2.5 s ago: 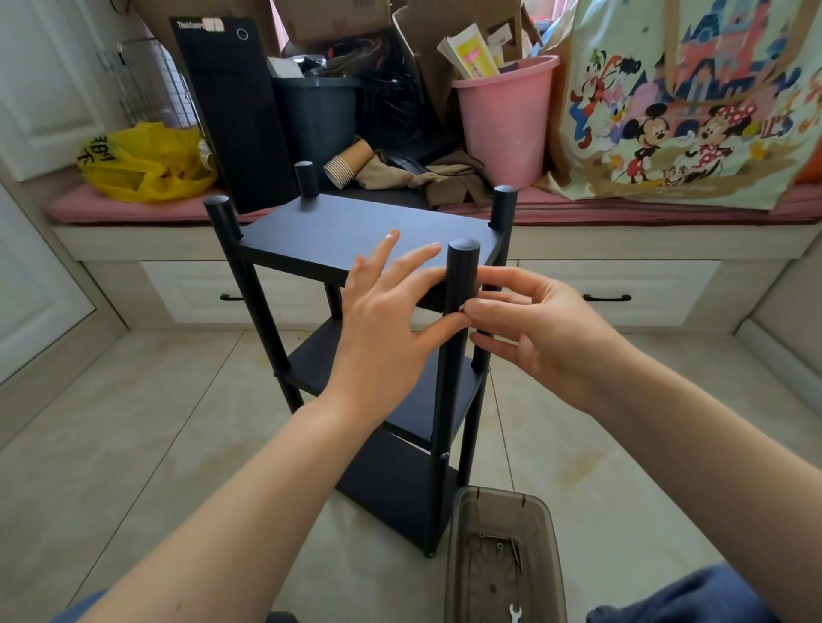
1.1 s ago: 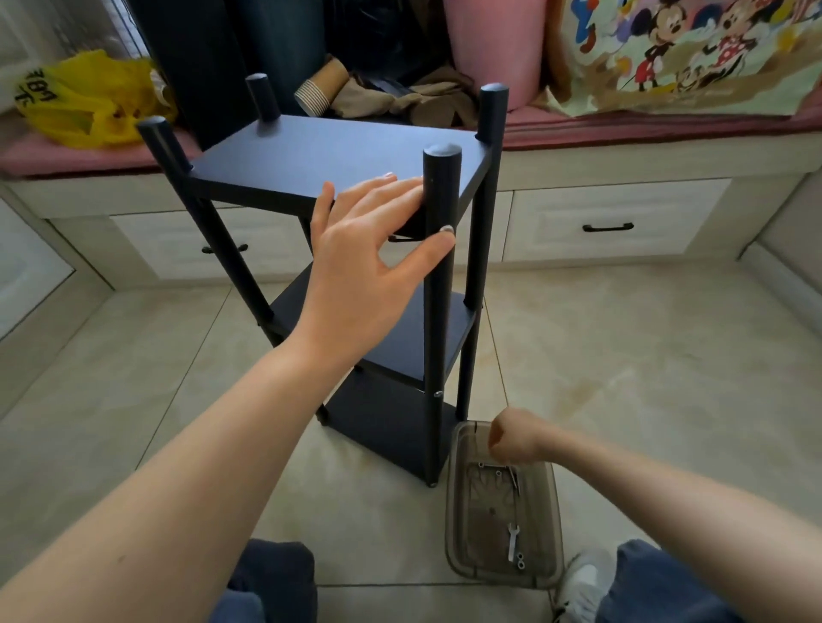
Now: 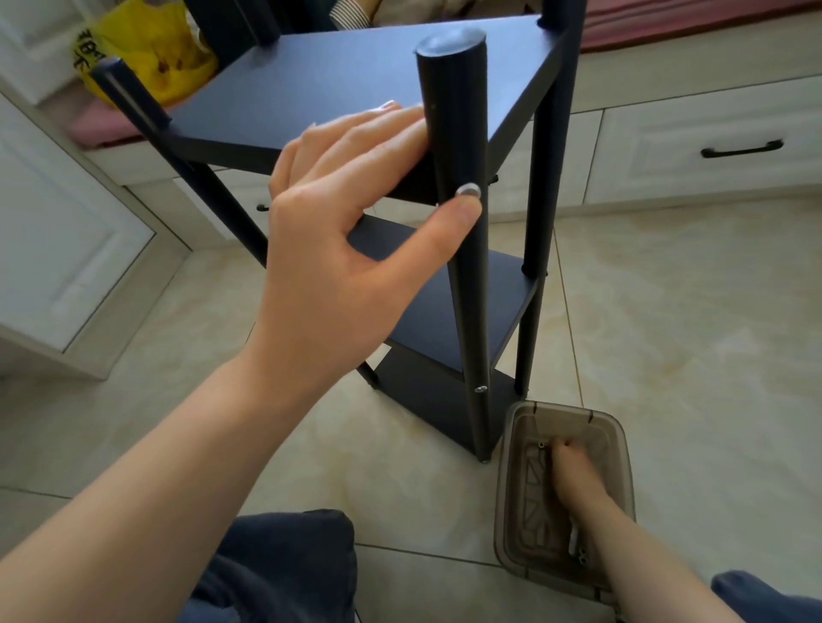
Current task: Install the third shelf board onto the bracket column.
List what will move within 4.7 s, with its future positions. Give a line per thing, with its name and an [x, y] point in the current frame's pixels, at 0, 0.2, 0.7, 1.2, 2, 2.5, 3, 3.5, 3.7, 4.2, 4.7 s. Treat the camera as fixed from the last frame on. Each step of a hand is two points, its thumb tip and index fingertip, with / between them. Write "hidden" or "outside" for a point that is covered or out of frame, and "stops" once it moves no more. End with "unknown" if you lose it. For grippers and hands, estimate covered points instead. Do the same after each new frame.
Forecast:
black three-tier shelf rack: [417, 276] [422, 275] [435, 269] [442, 263] [437, 267] [434, 294] [389, 281] [350, 247] [320, 230] [248, 228] [264, 304]
small metal nut: hidden hidden hidden hidden hidden [560, 374] [506, 283] hidden hidden hidden hidden
left hand: [455, 184]/[445, 126] [455, 186]/[444, 119] [455, 184]/[444, 118] [458, 181]/[448, 108] [463, 179]/[455, 109] [476, 181]/[476, 118] [492, 172]/[495, 117] [443, 111]/[453, 68] [368, 55]/[373, 15] [145, 13]/outside [67, 249]/[102, 239]
right hand: [556, 458]/[551, 451] [564, 461]/[559, 448] [553, 437]/[549, 424] [554, 437]/[549, 427] [541, 438]/[542, 442] [570, 372]/[550, 378] [521, 273]/[494, 283] [484, 223]/[470, 233] [451, 173]/[440, 187] [299, 94]/[302, 109] [238, 198]/[250, 205]

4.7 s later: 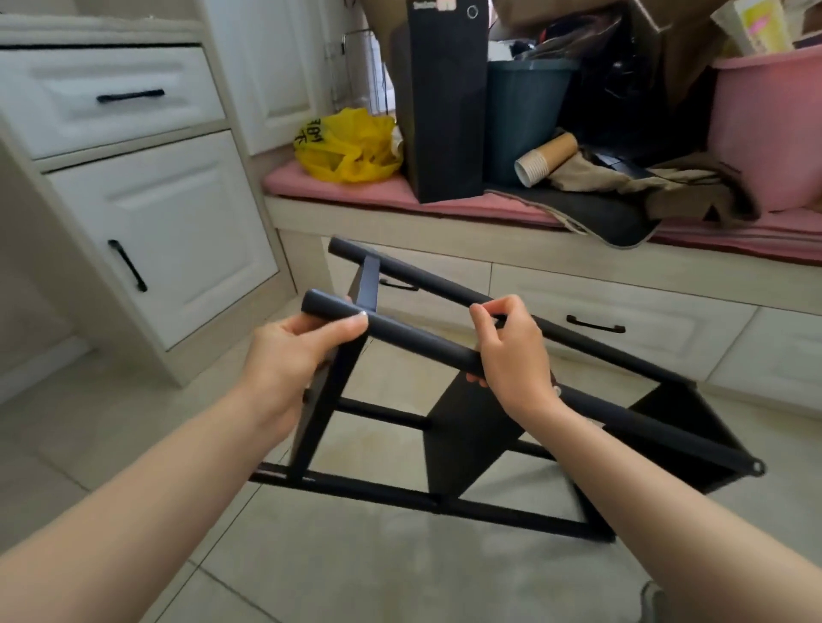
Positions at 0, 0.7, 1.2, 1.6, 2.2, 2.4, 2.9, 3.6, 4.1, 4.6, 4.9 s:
black three-tier shelf rack: [482, 417] [498, 479] [499, 487] [505, 495] [489, 470] [488, 459] [490, 474] stops
left hand: [364, 321]/[363, 310] [355, 497]/[350, 473] [358, 518]/[351, 501] [361, 518]/[355, 492] [364, 512]/[383, 465] [365, 516]/[382, 486] [366, 552]/[374, 489] [368, 548]/[370, 495] stops
right hand: [474, 307]/[478, 314] [448, 433]/[456, 434] [451, 456]/[460, 457] [440, 452]/[446, 454] [385, 490]/[385, 496] [376, 485]/[372, 493] [361, 519]/[361, 532] [353, 539]/[356, 548] [353, 547]/[358, 552] [357, 542]/[367, 544] [350, 550]/[358, 558]

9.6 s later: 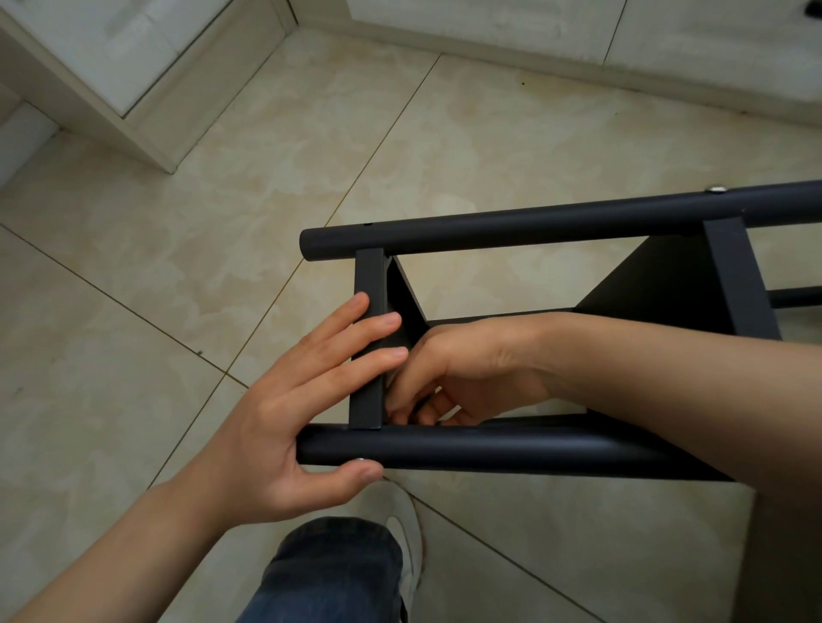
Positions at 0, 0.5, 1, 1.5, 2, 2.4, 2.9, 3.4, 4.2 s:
black three-tier shelf rack: [649, 311] [647, 312] [645, 312] [643, 311] [646, 311] [672, 341] [728, 373] [727, 369] outside
left hand: [397, 434]/[396, 334] [398, 435]/[397, 335] [395, 433]/[397, 335] [397, 434]/[399, 337] [395, 438]/[401, 342] [389, 437]/[407, 344] [374, 456]/[322, 344] [359, 407]/[384, 385] outside/[418, 33]
right hand: [381, 415]/[380, 426] [381, 417]/[391, 427] [377, 414]/[387, 428] [380, 417]/[399, 427] [384, 404]/[387, 419] [440, 418]/[427, 413] [567, 463]/[542, 416] [590, 410]/[553, 382] [779, 194]/[716, 136]

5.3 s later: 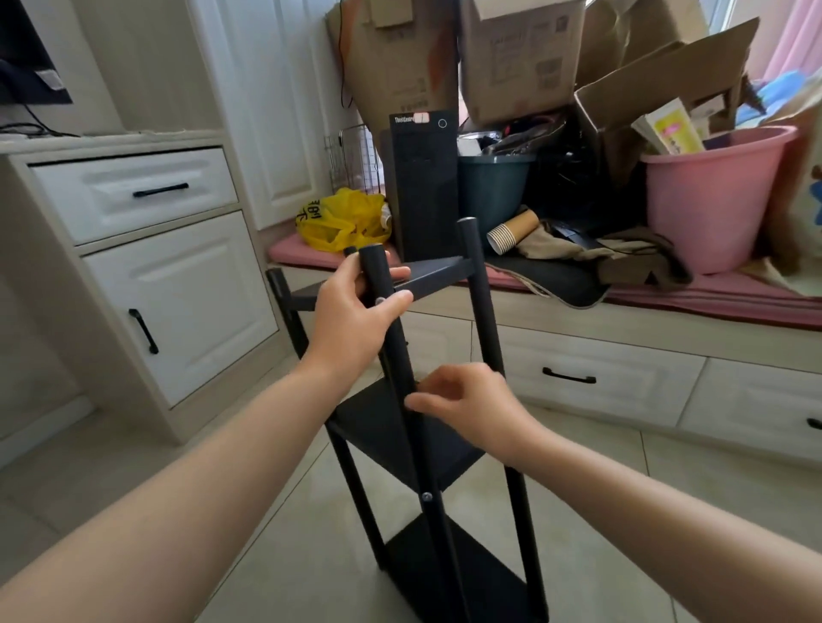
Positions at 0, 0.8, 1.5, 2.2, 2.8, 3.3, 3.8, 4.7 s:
black three-tier shelf rack: [411, 430] [442, 464] [482, 486] [468, 490] [491, 494] [490, 490] [473, 489] [475, 487]
left hand: [409, 289]/[396, 259] [422, 349]/[392, 316] [402, 362]/[403, 354] [415, 390]/[435, 408] [466, 412]/[495, 410] [466, 409]/[495, 417] [408, 398]/[429, 422] [400, 493]/[391, 438]
right hand: [407, 395]/[414, 391] [510, 413]/[514, 407] [501, 470]/[505, 461] [461, 495]/[467, 487] [465, 484]/[492, 526] [462, 490]/[468, 496] [474, 467]/[464, 470] [586, 387]/[589, 389]

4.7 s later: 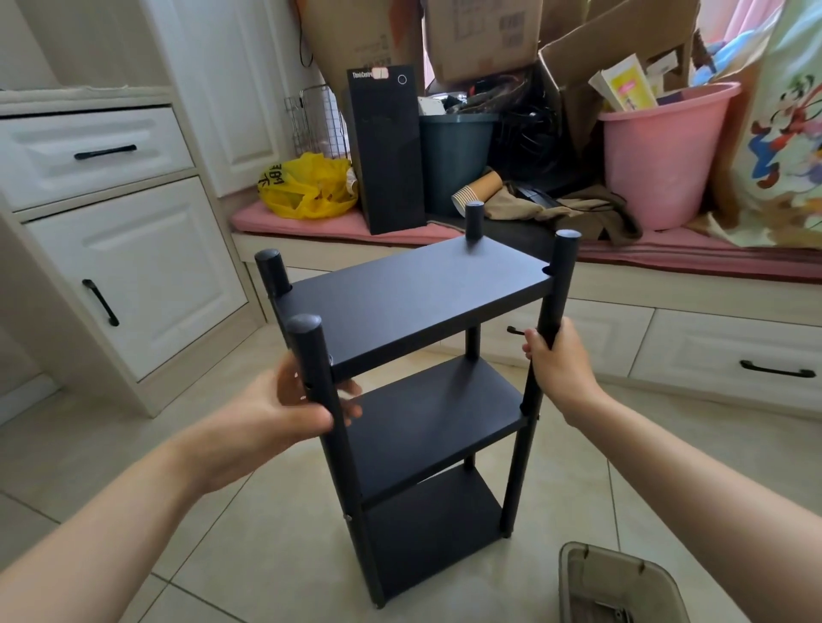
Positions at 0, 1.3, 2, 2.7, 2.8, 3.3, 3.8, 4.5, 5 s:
black three-tier shelf rack: [424, 417] [402, 422] [414, 423] [407, 423] [413, 427] [450, 438] [441, 433] [451, 406] [440, 425]
left hand: [346, 416]/[343, 375] [495, 327]/[502, 331] [497, 338]/[503, 346] [495, 326]/[504, 340] [494, 327]/[504, 341] [464, 341]/[488, 363] [442, 314]/[442, 321] [375, 361]/[390, 320] [352, 352]/[336, 396]
right hand: [530, 326]/[533, 329] [507, 379]/[505, 389] [513, 385]/[515, 399] [501, 393]/[511, 398] [520, 401]/[507, 405] [517, 343]/[514, 323] [511, 336]/[522, 340] [496, 364]/[502, 353] [467, 400]/[471, 392]

